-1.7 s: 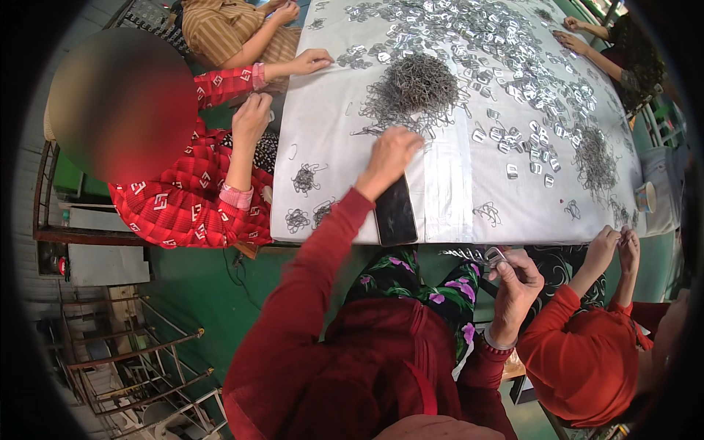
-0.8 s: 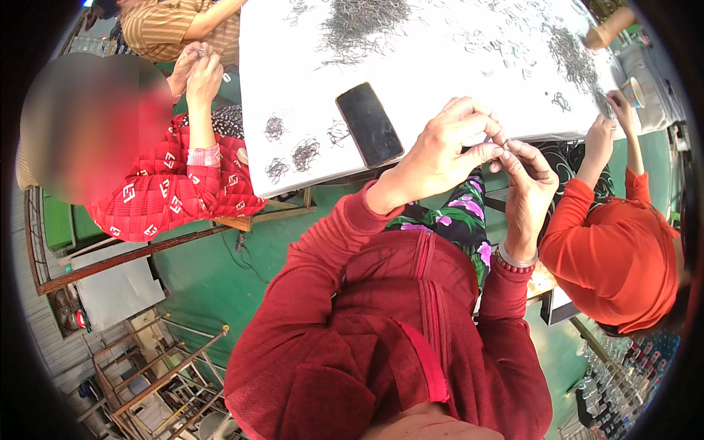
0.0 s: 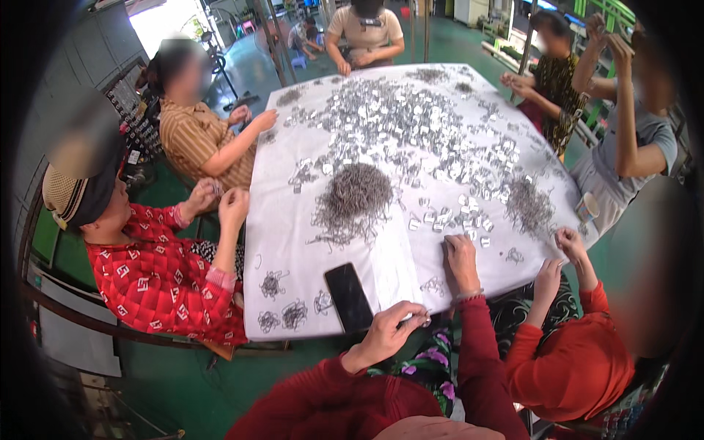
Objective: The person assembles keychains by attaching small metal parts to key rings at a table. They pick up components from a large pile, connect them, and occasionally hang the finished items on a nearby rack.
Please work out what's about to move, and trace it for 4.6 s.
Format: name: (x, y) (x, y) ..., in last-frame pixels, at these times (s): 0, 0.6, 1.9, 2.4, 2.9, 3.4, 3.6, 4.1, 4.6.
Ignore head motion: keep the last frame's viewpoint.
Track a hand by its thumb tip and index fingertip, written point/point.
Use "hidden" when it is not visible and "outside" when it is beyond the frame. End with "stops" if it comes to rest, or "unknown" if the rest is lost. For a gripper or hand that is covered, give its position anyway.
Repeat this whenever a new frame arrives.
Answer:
chain of metal buckles and hooks: (422, 319) (435, 308) (427, 314) (452, 326) outside hidden hidden hidden hidden
left hand: (420, 317)/(422, 312) (428, 316)/(427, 309) (326, 209)/(329, 206) (456, 301)/(459, 295) (564, 323)/(574, 319) (463, 319)/(464, 318) (459, 307)/(463, 305) stops
right hand: (451, 243)/(448, 238) (446, 311)/(447, 304) (430, 311)/(429, 300) (461, 319)/(468, 308) unknown

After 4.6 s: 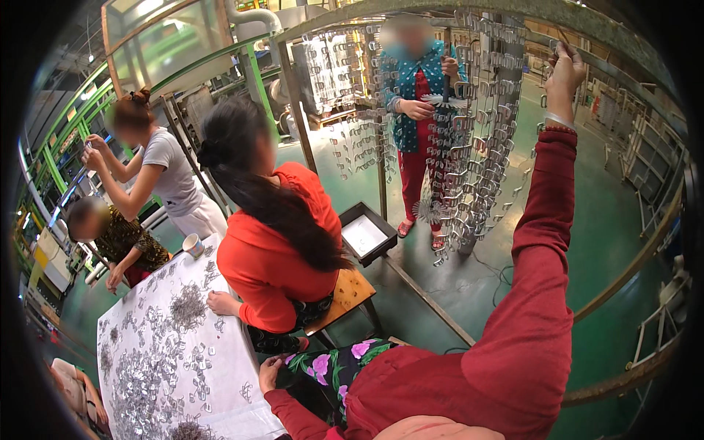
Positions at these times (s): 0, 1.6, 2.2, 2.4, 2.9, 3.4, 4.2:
left hand: (279, 360)/(279, 358) outside outside outside outside outside (219, 411)/(220, 411)

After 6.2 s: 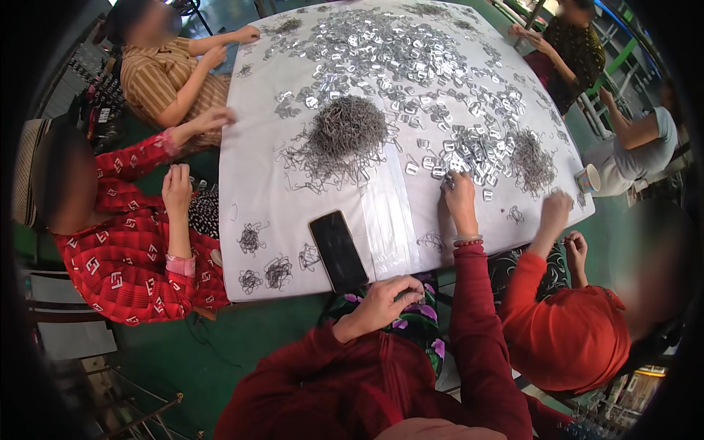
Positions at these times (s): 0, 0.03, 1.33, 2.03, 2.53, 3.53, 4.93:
chain of metal buckles and hooks: (418, 295) (418, 294) (458, 269) (433, 278) (430, 282) (415, 285) (411, 278)
small silver buckle: hidden hidden hidden (407, 186) (404, 191) (413, 223) hidden
left hand: (417, 294)/(418, 288) (417, 296)/(418, 291) (406, 155)/(410, 153) (408, 199)/(410, 196) (426, 285)/(426, 279) (413, 284)/(414, 278) (339, 172)/(335, 172)
right hand: (448, 181)/(450, 172) (446, 179)/(448, 169) (469, 271)/(474, 267) (440, 282)/(443, 274) (433, 283)/(436, 278) (420, 217)/(425, 216) (427, 283)/(431, 277)

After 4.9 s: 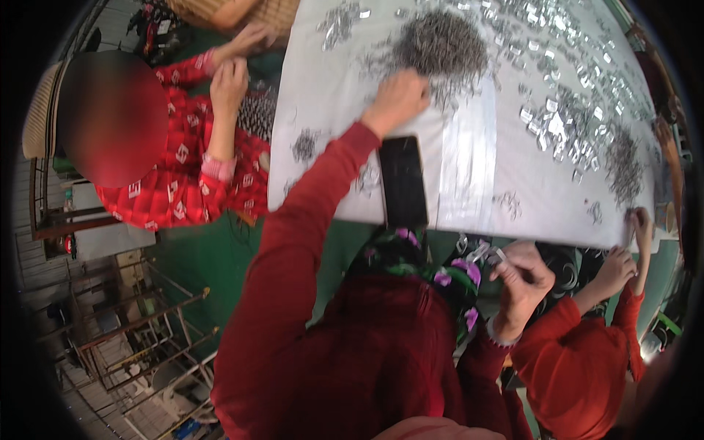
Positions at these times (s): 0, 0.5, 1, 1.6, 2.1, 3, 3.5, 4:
black smartphone: (403, 181) (403, 181) (401, 187) (436, 192) (441, 190) stops
chain of metal buckles and hooks: (482, 251) (496, 279) (495, 294) (491, 295) (493, 292) (504, 277) (504, 282) (495, 272)
left hand: (424, 99)/(419, 98) (371, 99)/(366, 100) (390, 183)/(377, 171) (432, 219)/(420, 181) (392, 146)/(390, 134) (472, 164)/(471, 161) (503, 281)/(509, 274) (491, 269)/(494, 263)
right hand: (497, 264)/(505, 259) (511, 290)/(520, 283) (510, 303)/(518, 300) (505, 307)/(513, 299) (507, 303)/(516, 300) (514, 289)/(522, 279) (499, 282)/(506, 278) (556, 162)/(562, 149)

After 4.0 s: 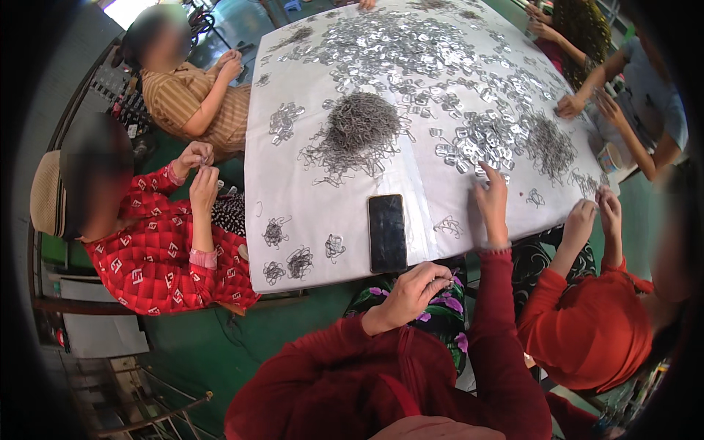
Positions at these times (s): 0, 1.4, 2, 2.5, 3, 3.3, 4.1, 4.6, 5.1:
chain of metal buckles and hooks: (449, 283) (456, 273) (455, 283) (463, 285) (468, 280) (458, 280) (471, 274) (443, 278) (451, 280)
left hand: (445, 281)/(445, 276) (342, 177)/(336, 177) (398, 203)/(404, 198) (453, 285)/(454, 278) (459, 275)/(461, 271) (454, 279)/(458, 275) (461, 288)/(461, 280) (367, 195)/(366, 191) (364, 185)/(361, 185)
right hand: (480, 178)/(482, 164) (476, 274)/(481, 263) (472, 285)/(475, 275) (465, 286)/(472, 270) (476, 277)/(476, 270) (513, 171)/(521, 167) (480, 275)/(482, 264) (469, 278)/(470, 272) (475, 269)/(475, 263)

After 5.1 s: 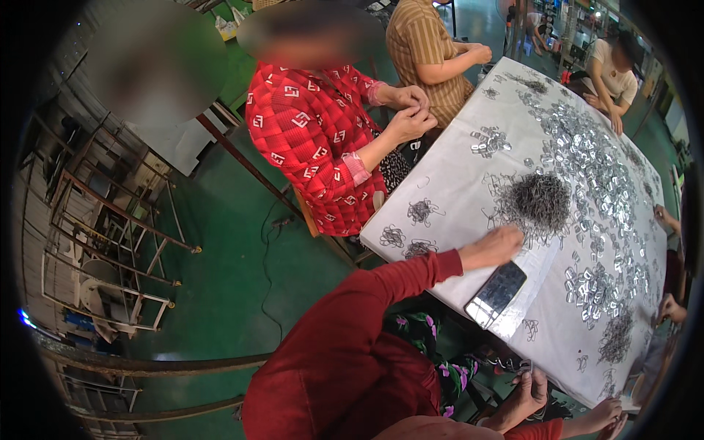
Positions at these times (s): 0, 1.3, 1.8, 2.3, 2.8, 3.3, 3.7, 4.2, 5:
chain of metal buckles and hooks: (506, 364) (524, 361) (522, 369) (536, 374) (521, 364) (517, 352) (501, 355) (516, 369) (503, 356)
left hand: (516, 247)/(514, 244) (520, 359)/(525, 354) (516, 369)/(522, 365) (522, 374)/(529, 369) (511, 366)/(522, 354) (483, 224)/(484, 221) (522, 324)/(523, 322) (517, 372)/(523, 366) (507, 355)/(509, 354)
right hand: (527, 372)/(530, 368) (552, 352)/(570, 338) (578, 323)/(580, 316) (538, 381)/(549, 375) (526, 376)/(537, 371) (522, 368)/(534, 364) (515, 370)/(523, 365) (514, 376)/(519, 376) (563, 289)/(567, 303)

